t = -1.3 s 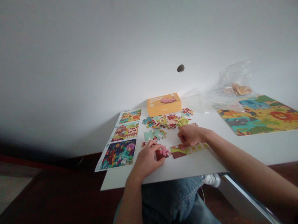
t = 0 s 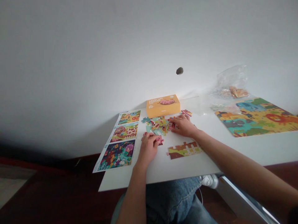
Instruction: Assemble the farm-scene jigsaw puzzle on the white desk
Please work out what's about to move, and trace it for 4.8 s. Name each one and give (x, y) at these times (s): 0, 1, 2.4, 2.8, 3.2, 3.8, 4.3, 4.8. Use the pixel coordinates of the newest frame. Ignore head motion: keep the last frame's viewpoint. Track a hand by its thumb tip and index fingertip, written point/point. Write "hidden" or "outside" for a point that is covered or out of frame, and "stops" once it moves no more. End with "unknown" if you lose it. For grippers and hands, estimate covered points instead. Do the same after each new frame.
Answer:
pink pig edge puzzle piece: (172, 125) (163, 138) (164, 153) stops
left hand: (157, 140)/(161, 138) (169, 140)/(166, 135) (168, 157)/(169, 148) (170, 159)/(170, 147) (169, 160)/(170, 149) (169, 159)/(170, 150) (169, 159)/(170, 152) (168, 159)/(168, 154)
right hand: (171, 129)/(169, 122) (165, 136)/(163, 136) (171, 142)/(178, 142) (173, 148)/(178, 146) (173, 148)/(178, 145) (173, 148)/(178, 145) (173, 148)/(178, 146) (175, 149)/(169, 151)

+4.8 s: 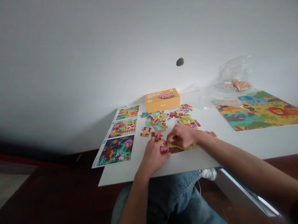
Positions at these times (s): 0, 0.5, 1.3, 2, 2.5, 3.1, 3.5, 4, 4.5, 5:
pink and brown corner puzzle piece: (157, 135) (157, 135) (157, 135) (156, 138) (157, 146) stops
left hand: (168, 153)/(168, 149) (166, 154)/(165, 144) (154, 140)/(158, 136) (154, 142)/(154, 133) (153, 143)/(158, 141) (160, 148)/(163, 141) (160, 149)/(163, 141) stops
right hand: (174, 144)/(169, 145) (172, 150)/(166, 147) (177, 144)/(170, 147) (177, 143)/(172, 147) (177, 141)/(172, 145) (174, 154)/(170, 141) (172, 151)/(174, 139) stops

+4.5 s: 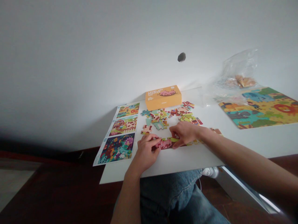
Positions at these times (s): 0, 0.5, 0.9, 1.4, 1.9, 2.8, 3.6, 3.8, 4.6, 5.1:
pink and brown corner puzzle piece: (157, 145) (157, 145) (153, 145) (153, 146) (156, 145) (156, 146) (152, 150) (152, 154) (149, 158) (148, 157)
pink pig edge puzzle piece: (166, 144) (166, 144) (166, 144) (166, 144) (166, 144) (166, 144) hidden hidden hidden (164, 152)
assembled puzzle strip with white fence: (192, 142) (192, 142) (192, 142) (192, 142) (192, 142) (192, 142) (194, 135) (196, 143) (195, 149) (186, 150)
left hand: (158, 147)/(163, 140) (158, 147)/(162, 138) (154, 148)/(157, 139) (155, 149)/(158, 136) (159, 148)/(162, 141) (158, 148)/(162, 139) (175, 171)/(175, 143) (174, 173)/(175, 148) (162, 164)/(165, 148) (160, 164)/(157, 150)
right hand: (173, 150)/(176, 138) (173, 149)/(175, 138) (174, 149)/(175, 137) (174, 148)/(175, 137) (173, 149)/(175, 137) (173, 149)/(175, 138) (174, 157)/(167, 141) (175, 177)/(169, 145) (184, 159)/(174, 146) (225, 155)/(213, 139)

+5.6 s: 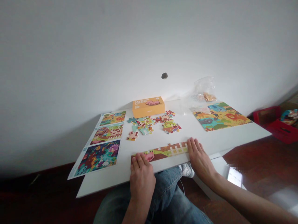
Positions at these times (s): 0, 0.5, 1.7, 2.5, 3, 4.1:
pink pig edge puzzle piece: (149, 156) (150, 155) (138, 159) stops
green and brown puzzle piece: (169, 124) (169, 124) (169, 124) (164, 119) (160, 119) (159, 126)
left hand: (144, 169)/(142, 154) (149, 165)/(148, 152) (159, 169)/(158, 150) (160, 120)/(159, 115) (155, 120)/(154, 119) (157, 132)/(157, 133)
right hand: (195, 153)/(188, 141) (192, 154)/(185, 141) (172, 127)/(172, 120) (169, 120)/(169, 121) (167, 121)/(167, 122) (165, 125)/(166, 129)

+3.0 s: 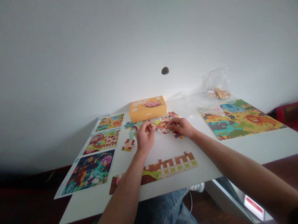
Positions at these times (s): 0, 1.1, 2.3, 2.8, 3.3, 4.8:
green and brown puzzle piece: (160, 125) (158, 134) (170, 119) (168, 125) (169, 124) (166, 127)
cow-spotted puzzle piece: (129, 145) (129, 145) (129, 145) (129, 143) (134, 143) (177, 149)
left hand: (153, 127)/(153, 125) (157, 142)/(157, 143) (164, 153)/(166, 148) (132, 143)/(129, 136) (136, 136)/(135, 132) (164, 171)/(165, 158)
right hand: (169, 127)/(169, 127) (165, 134)/(168, 137) (174, 117)/(178, 121) (170, 120)/(176, 126) (169, 122)/(170, 119) (175, 144)/(178, 142)

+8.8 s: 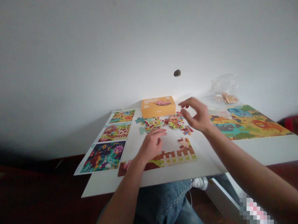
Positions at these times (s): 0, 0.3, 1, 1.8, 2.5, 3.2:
left hand: (159, 140)/(168, 136) (162, 147)/(155, 126) (153, 136)/(153, 126) (158, 136)/(160, 130) (157, 135)/(158, 128) (154, 133)/(159, 124)
right hand: (180, 115)/(178, 108) (180, 142)/(172, 119) (173, 128)/(171, 118) (184, 110)/(184, 111) (176, 123)/(180, 120) (178, 118)/(180, 113)

